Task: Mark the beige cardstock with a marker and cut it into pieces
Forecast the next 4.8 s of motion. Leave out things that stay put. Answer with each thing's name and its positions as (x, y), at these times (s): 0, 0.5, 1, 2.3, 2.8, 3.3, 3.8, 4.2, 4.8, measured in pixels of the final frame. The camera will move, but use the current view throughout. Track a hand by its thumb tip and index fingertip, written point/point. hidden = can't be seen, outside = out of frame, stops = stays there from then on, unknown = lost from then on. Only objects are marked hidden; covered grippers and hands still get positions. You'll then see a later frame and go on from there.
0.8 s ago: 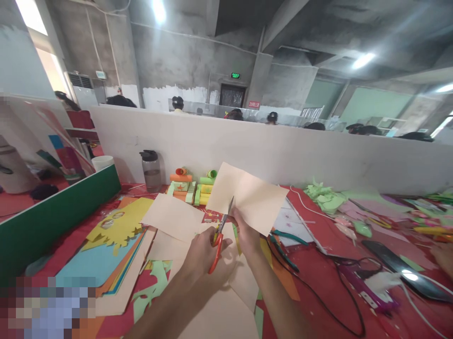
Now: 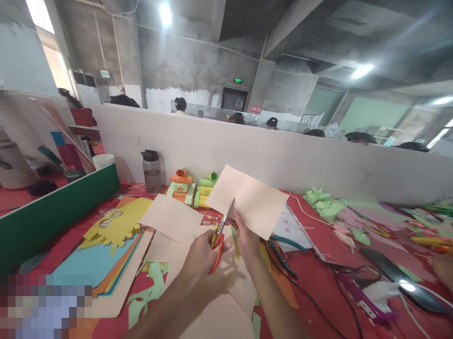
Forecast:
orange-handled scissors: (221, 233) (220, 232) (218, 232) (216, 230) (215, 230) (215, 229) stops
creased beige cardstock sheet: (248, 201) (247, 201) (243, 201) (238, 203) (237, 204) (236, 204) (234, 205) (233, 205) (229, 206)
left hand: (226, 243)/(220, 247) (225, 239)/(221, 247) (224, 242)/(220, 246) (224, 240)/(218, 239) (221, 235)/(218, 241) (221, 237)/(220, 241) (220, 237)/(217, 237) (219, 233)/(216, 240) (220, 238)/(216, 234)
right hand: (236, 211)/(242, 201) (235, 212)/(239, 201) (233, 214)/(235, 204) (228, 216)/(227, 213) (226, 217)/(227, 208) (227, 216)/(226, 211) (224, 218)/(224, 211) (224, 220)/(224, 212) (222, 221)/(220, 214)

